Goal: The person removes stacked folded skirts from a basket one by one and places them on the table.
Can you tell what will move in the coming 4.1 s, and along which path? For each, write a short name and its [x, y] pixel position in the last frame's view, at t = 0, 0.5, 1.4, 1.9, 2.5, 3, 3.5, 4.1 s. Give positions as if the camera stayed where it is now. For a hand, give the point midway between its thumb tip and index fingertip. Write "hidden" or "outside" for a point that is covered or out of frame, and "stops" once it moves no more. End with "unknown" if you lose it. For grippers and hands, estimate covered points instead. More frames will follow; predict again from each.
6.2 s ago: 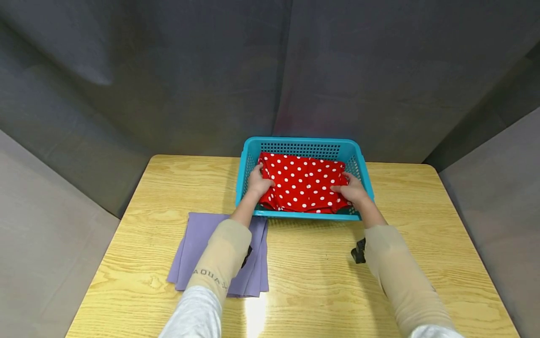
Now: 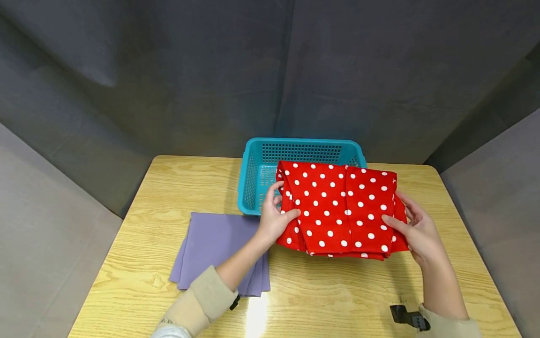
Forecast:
red skirt with white polka dots: [339, 210] [341, 218] [342, 228] [344, 235] [345, 244] [345, 250] [345, 255] [345, 260]
left hand: [299, 194] [301, 201] [302, 212] [303, 219] [305, 227] [306, 235] [307, 240] [306, 246]
right hand: [396, 201] [396, 208] [397, 219] [399, 225] [401, 233] unknown

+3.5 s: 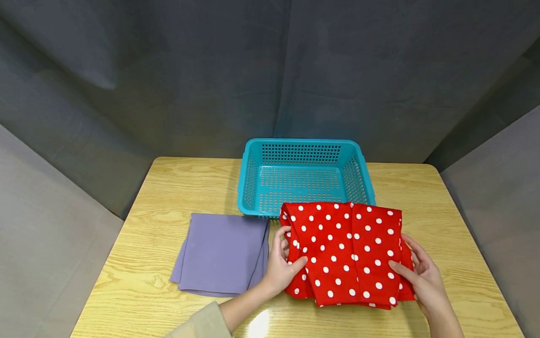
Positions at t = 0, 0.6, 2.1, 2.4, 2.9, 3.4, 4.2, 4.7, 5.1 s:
red skirt with white polka dots: [345, 254] [345, 260] [346, 269] [345, 271] [344, 272] [342, 271] [337, 268] stops
left hand: [306, 239] [306, 245] [306, 254] [306, 256] [306, 257] [305, 256] [301, 253] stops
right hand: [401, 243] [400, 248] [399, 256] [399, 259] [398, 260] [396, 258] [387, 254] [384, 254] [382, 253]

